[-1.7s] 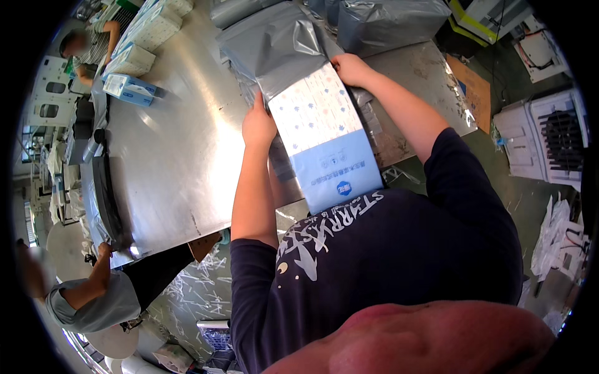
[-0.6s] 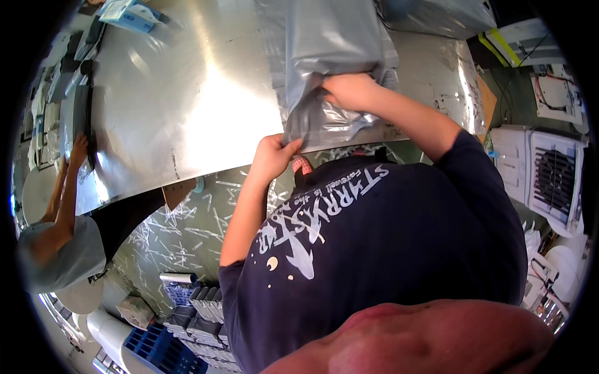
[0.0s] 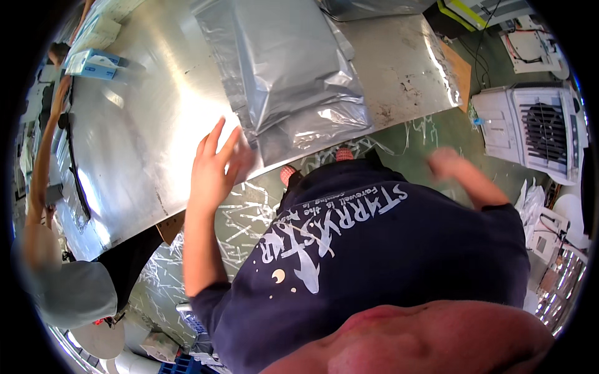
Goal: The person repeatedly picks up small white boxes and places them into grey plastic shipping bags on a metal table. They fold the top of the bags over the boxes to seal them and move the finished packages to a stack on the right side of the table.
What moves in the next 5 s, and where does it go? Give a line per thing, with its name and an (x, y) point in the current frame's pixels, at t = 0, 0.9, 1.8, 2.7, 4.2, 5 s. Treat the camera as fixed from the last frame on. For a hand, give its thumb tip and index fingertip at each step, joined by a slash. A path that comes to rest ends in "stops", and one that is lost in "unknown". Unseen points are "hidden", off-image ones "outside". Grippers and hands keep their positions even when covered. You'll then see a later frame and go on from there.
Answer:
grey plastic shipping bag: (295, 75) (419, 2) (395, 6) stops
white and blue box: hidden hidden (86, 51) (86, 51) (86, 51) (85, 92)
left hand: (236, 159)/(239, 129) (361, 69)/(378, 10) (289, 249)/(345, 214) (235, 146)/(216, 129) (136, 146)/(129, 133) (118, 168)/(112, 163)
right hand: (423, 148)/(411, 131) (414, 74)/(411, 55) (314, 93)/(306, 69) (322, 87)/(314, 63) (120, 75)/(103, 65) (87, 95)/(83, 82)

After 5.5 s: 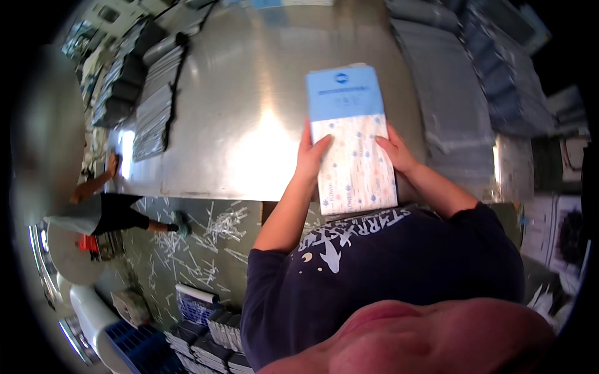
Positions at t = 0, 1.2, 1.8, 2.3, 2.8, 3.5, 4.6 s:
white and blue box: (351, 138) (452, 177) (458, 179) hidden hidden hidden hidden
grey plastic shipping bag: (447, 93) (466, 99) (459, 107) (465, 144) (475, 147) (474, 133) (528, 138)
left hand: (329, 140)/(318, 118) (435, 131)/(434, 124) (424, 169)/(424, 166) (435, 187)/(429, 194) (431, 199)/(431, 203) (434, 165)/(435, 164) (343, 30)/(334, 5)
right hand: (379, 143)/(381, 117) (490, 144)/(488, 134) (481, 168)/(477, 164) (474, 193)/(475, 192) (452, 198)/(452, 187) (482, 164)/(477, 166) (507, 158)/(508, 157)

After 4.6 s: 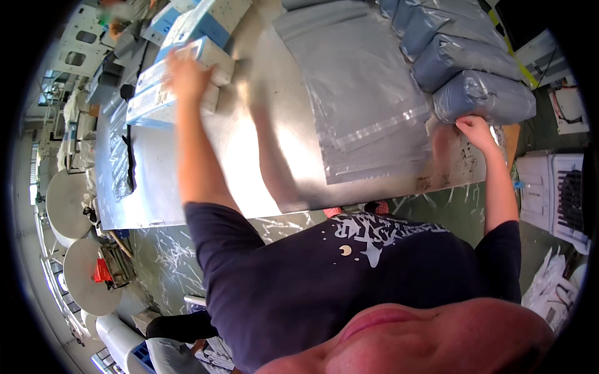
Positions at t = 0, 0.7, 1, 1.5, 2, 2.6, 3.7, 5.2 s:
white and blue box: (167, 106) (260, 147) (360, 159) (387, 171) (394, 160) hidden hidden hidden
grey plastic shipping bag: (360, 92) (360, 92) (360, 92) (359, 66) (353, 53) (386, 99) (378, 105) (494, 134)
left hand: (209, 63)/(190, 46) (219, 145)/(189, 133) (289, 85)/(308, 89) (336, 105)/(326, 101) (353, 116)/(332, 90) (346, 176)/(345, 166) (330, 197)/(332, 182) (313, 13)/outside
right hand: (458, 128)/(461, 126) (283, 155)/(278, 112) (406, 141)/(398, 124) (408, 114)/(407, 109) (408, 97)/(406, 93) (432, 192)/(433, 185) (468, 245)/(462, 236) (467, 160)/(468, 155)

